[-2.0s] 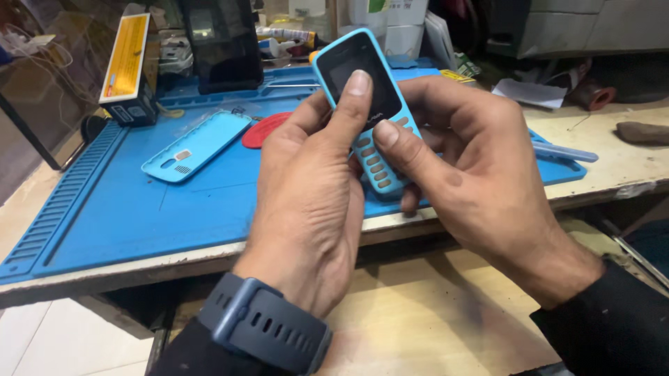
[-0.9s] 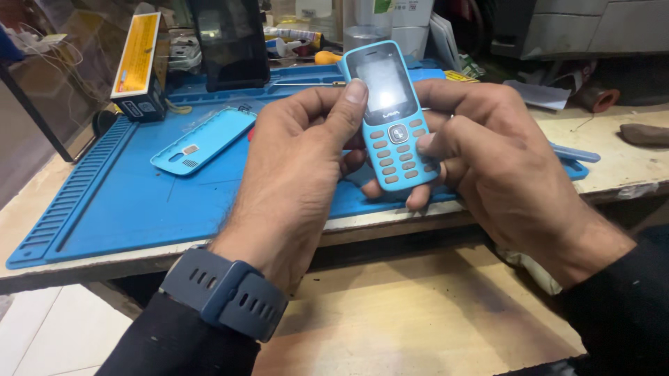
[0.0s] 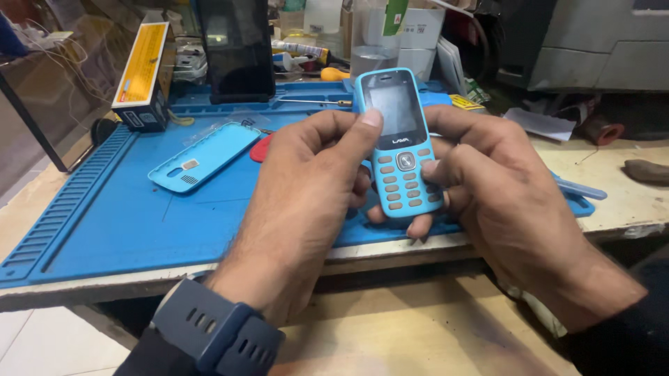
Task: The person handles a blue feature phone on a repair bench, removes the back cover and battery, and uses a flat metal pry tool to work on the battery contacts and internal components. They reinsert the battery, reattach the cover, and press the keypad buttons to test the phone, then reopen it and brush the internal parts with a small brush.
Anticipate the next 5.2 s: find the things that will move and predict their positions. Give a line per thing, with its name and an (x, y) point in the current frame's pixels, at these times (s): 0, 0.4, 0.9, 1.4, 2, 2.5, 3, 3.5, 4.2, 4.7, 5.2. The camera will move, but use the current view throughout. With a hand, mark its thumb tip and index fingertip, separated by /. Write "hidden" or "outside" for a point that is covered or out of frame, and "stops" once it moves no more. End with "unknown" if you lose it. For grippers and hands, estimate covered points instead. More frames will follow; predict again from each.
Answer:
left hand: (375, 119)/(388, 147) (378, 150)/(356, 95) (382, 151)/(359, 74) (376, 153)/(362, 74) (378, 152)/(366, 67) (376, 153)/(361, 76) (376, 153)/(359, 72) (381, 153)/(363, 74) (384, 156)/(358, 72) stops
right hand: (435, 163)/(380, 125) (430, 166)/(381, 127) (419, 161)/(377, 130) (424, 151)/(379, 130) (424, 151)/(381, 123) (422, 156)/(377, 132) (421, 156)/(376, 126) (425, 156)/(380, 130) (426, 160)/(380, 126) (429, 162)/(384, 125) (432, 163)/(384, 123)

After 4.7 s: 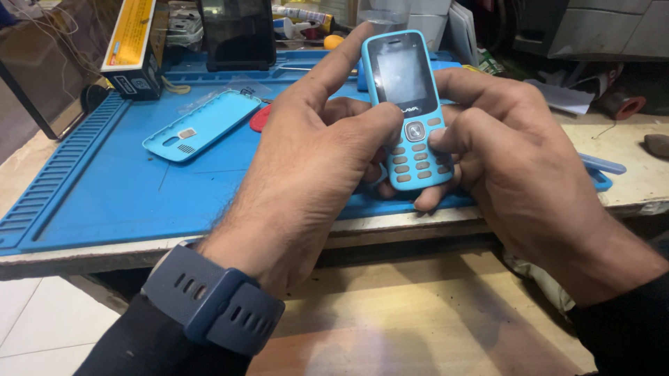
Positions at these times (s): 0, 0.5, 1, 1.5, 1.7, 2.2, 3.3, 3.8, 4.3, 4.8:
left hand: (392, 124)/(367, 29) (392, 128)/(371, 30) (391, 121)/(375, 31) (389, 117)/(381, 34) (390, 119)/(383, 37) (391, 114)/(387, 34) (428, 103)/(411, 109) (341, 38)/(407, 104) (410, 89)/(397, 92) (401, 103)/(377, 62)
right hand: (441, 130)/(392, 90) (444, 131)/(393, 88) (437, 108)/(388, 91) (434, 117)/(389, 89) (434, 116)/(391, 89) (433, 130)/(386, 87) (475, 58)/(441, 69) (490, 53)/(444, 66) (448, 82)/(434, 75) (435, 100)/(438, 86)

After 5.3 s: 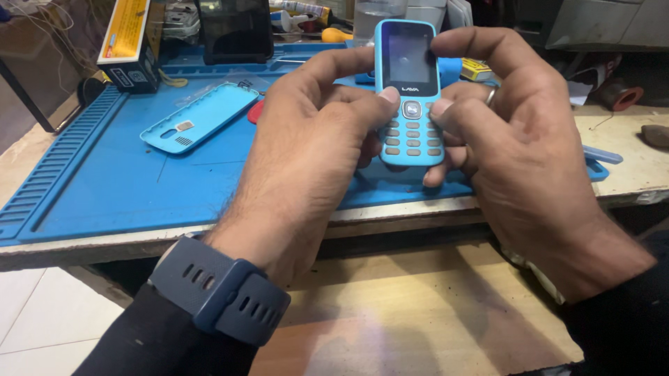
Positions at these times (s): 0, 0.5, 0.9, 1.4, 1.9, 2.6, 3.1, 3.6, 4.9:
blue feature phone: (410, 92) (410, 94) (405, 110) (406, 117) stops
left hand: (394, 96)/(383, 59) (391, 101)/(383, 64) (379, 105)/(370, 26) (380, 98)/(382, 34) (381, 98)/(383, 33) (383, 98)/(382, 29) (386, 98)/(385, 29) (388, 101)/(387, 30) (388, 105)/(391, 42)
right hand: (445, 108)/(439, 49) (450, 115)/(443, 43) (446, 123)/(420, 28) (453, 130)/(414, 42) (453, 140)/(413, 39) (441, 128)/(412, 43) (445, 142)/(411, 41) (443, 134)/(414, 40) (451, 144)/(410, 38)

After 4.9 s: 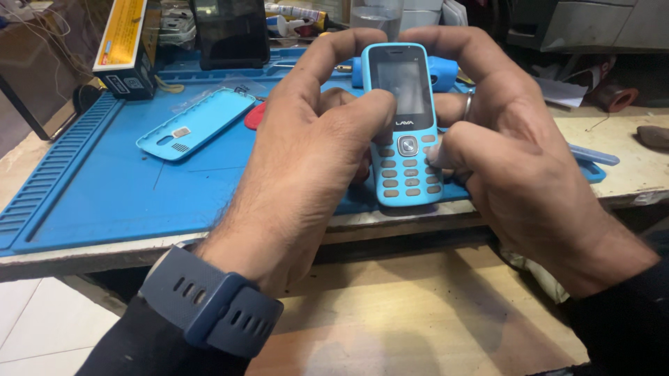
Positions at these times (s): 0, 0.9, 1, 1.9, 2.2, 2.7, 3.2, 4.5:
left hand: (385, 110)/(387, 47) (384, 113)/(386, 50) (385, 113)/(387, 50) (384, 110)/(386, 50) (385, 109)/(387, 48) (393, 121)/(388, 51) (397, 120)/(388, 43) (396, 115)/(393, 42)

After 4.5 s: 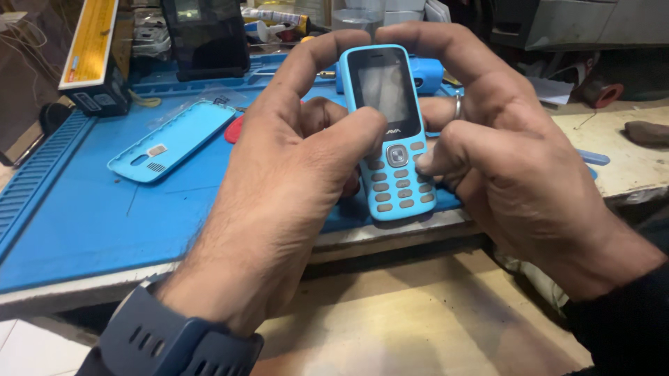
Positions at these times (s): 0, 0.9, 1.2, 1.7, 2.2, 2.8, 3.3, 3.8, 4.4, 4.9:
left hand: (378, 125)/(373, 48) (377, 124)/(371, 47) (376, 124)/(367, 47) (375, 123)/(366, 46) (375, 124)/(366, 47) (379, 124)/(370, 58) (380, 122)/(372, 59) (378, 123)/(369, 63) (375, 125)/(367, 62) (371, 129)/(363, 65)
right hand: (444, 162)/(386, 36) (446, 165)/(384, 34) (445, 165)/(383, 34) (447, 162)/(386, 32) (447, 163)/(383, 35) (453, 164)/(384, 40) (455, 168)/(387, 44) (449, 167)/(387, 53) (449, 164)/(383, 44) (448, 165)/(382, 48)

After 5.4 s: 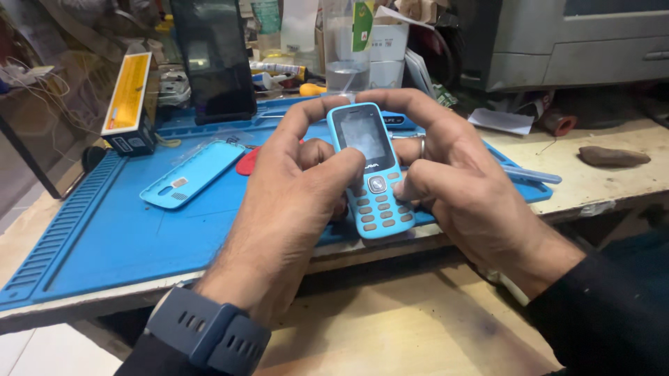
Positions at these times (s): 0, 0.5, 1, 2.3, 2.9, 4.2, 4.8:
left hand: (358, 162)/(351, 111) (355, 161)/(351, 111) (358, 163)/(351, 110) (357, 160)/(343, 98) stops

